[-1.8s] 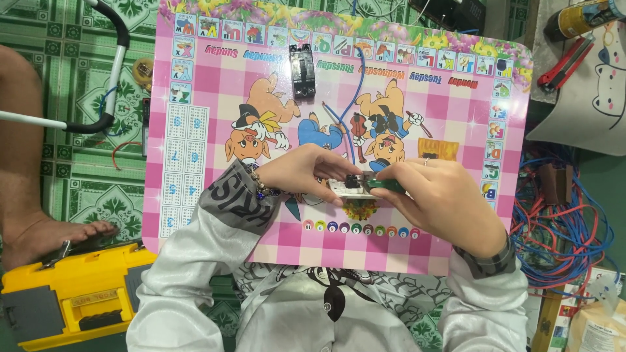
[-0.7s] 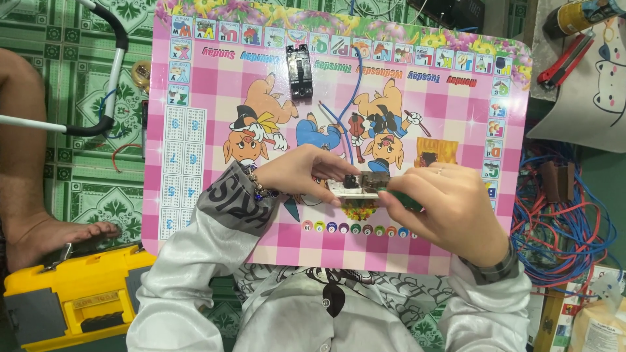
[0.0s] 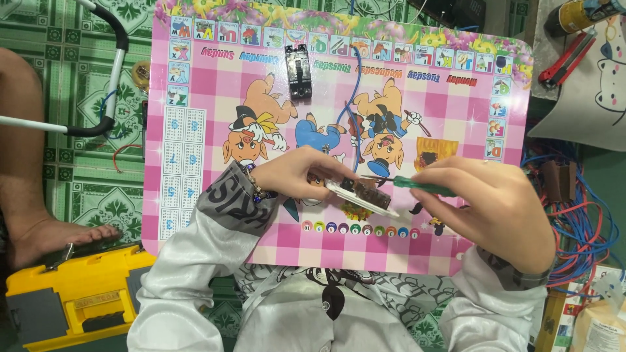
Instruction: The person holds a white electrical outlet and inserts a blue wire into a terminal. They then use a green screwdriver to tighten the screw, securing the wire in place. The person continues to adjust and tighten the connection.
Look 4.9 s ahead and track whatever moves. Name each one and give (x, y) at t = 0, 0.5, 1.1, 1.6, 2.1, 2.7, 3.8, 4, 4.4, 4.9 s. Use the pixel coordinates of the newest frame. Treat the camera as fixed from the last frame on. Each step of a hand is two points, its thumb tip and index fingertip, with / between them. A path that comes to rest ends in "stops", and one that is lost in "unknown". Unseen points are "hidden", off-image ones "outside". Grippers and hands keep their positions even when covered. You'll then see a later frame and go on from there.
white electrical outlet: (362, 196) (335, 192) (325, 192) (332, 171) (337, 177) (338, 171) (350, 162) stops
green screwdriver: (409, 183) (465, 143) (369, 185) (365, 192) (360, 192) (413, 174) (393, 187) (395, 187) (395, 189) (390, 194)
short blue wire: (357, 137) (366, 156) (370, 170) (349, 187) (344, 183) (355, 209) stops
left hand: (330, 192)/(359, 179) (321, 172)/(334, 171) (318, 162)/(339, 159) (343, 161)/(342, 158) (341, 187)/(357, 148) (342, 176)/(357, 156) (357, 174)/(351, 155) stops
right hand: (414, 194)/(421, 183) (455, 133)/(450, 139) (362, 180)/(355, 171) (352, 192)/(359, 193) (346, 195)/(351, 193) (435, 172)/(404, 159) (388, 185)/(388, 184) (387, 184)/(389, 184) (386, 186)/(388, 185) (380, 191)/(381, 189)

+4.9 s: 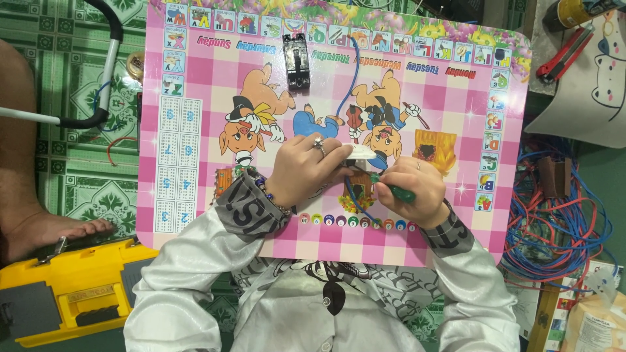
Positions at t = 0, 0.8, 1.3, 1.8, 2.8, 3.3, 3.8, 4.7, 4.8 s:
white electrical outlet: (351, 155) (352, 151) (352, 149) (348, 146) (347, 147) (346, 142) stops
green screwdriver: (387, 186) (393, 172) (384, 181) (385, 175) (385, 173) (377, 170) (421, 165) (398, 168) (394, 170)
left hand: (356, 167)/(350, 150) (355, 163)/(349, 146) (350, 158)/(346, 145) (346, 157)/(344, 140) (350, 149)/(332, 147) (349, 155)/(346, 136) stops
right hand: (377, 182)/(378, 180) (377, 163)/(385, 164) (376, 189)/(374, 177) (368, 180)/(381, 171) (380, 183)/(381, 167) (365, 172)/(380, 170) (421, 156)/(417, 155) (403, 171)/(406, 163) (389, 173)/(397, 166)

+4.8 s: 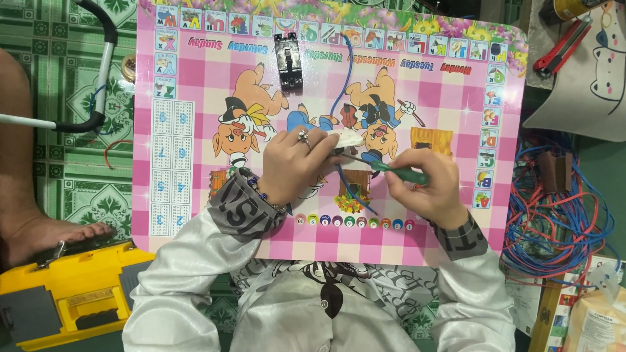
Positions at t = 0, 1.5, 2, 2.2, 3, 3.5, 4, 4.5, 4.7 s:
green screwdriver: (389, 169) (367, 185) (378, 173) (381, 171) (384, 174) (384, 173) (380, 179) (375, 184) (375, 184)
right hand: (384, 173)/(393, 165) (358, 183)/(369, 182) (363, 169)/(373, 163) (371, 178)/(370, 180) (378, 176)/(372, 172) (382, 168)/(373, 171) (375, 182)/(371, 179) (371, 188)/(367, 185) (371, 188)/(368, 186)

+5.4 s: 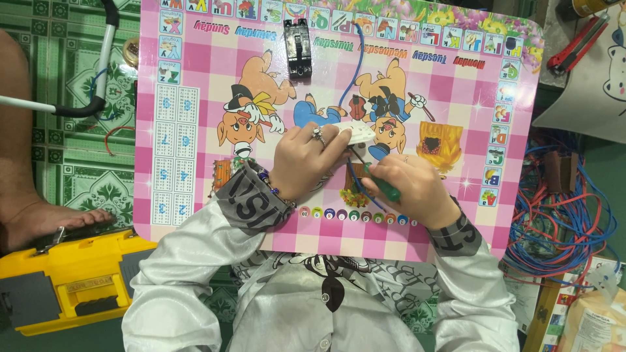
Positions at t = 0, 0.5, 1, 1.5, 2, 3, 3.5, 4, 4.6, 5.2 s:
green screwdriver: (376, 177) (387, 170) (433, 143) (395, 161) (390, 162) (378, 168) (375, 168) (384, 169) (403, 179) (395, 166)
right hand: (363, 177)/(370, 172) (372, 161)/(390, 175) (425, 146)/(433, 138) (392, 165)/(393, 158) (386, 165)/(390, 158) (370, 166)/(381, 165) (366, 166)/(380, 168) (374, 160)/(391, 179) (396, 169)/(405, 179) (390, 155)/(400, 172)

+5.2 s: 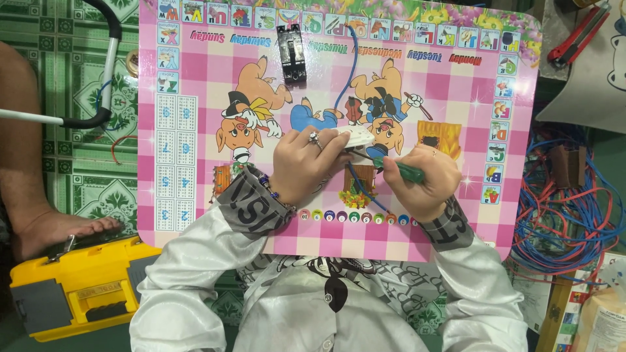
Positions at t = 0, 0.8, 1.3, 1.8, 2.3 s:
green screwdriver: (391, 166) (410, 156) (385, 165) (369, 174) (373, 167)
right hand: (386, 156)/(397, 172) (417, 161)/(415, 150) (380, 166)/(381, 158) (360, 174)/(365, 168) (364, 163)/(373, 161)

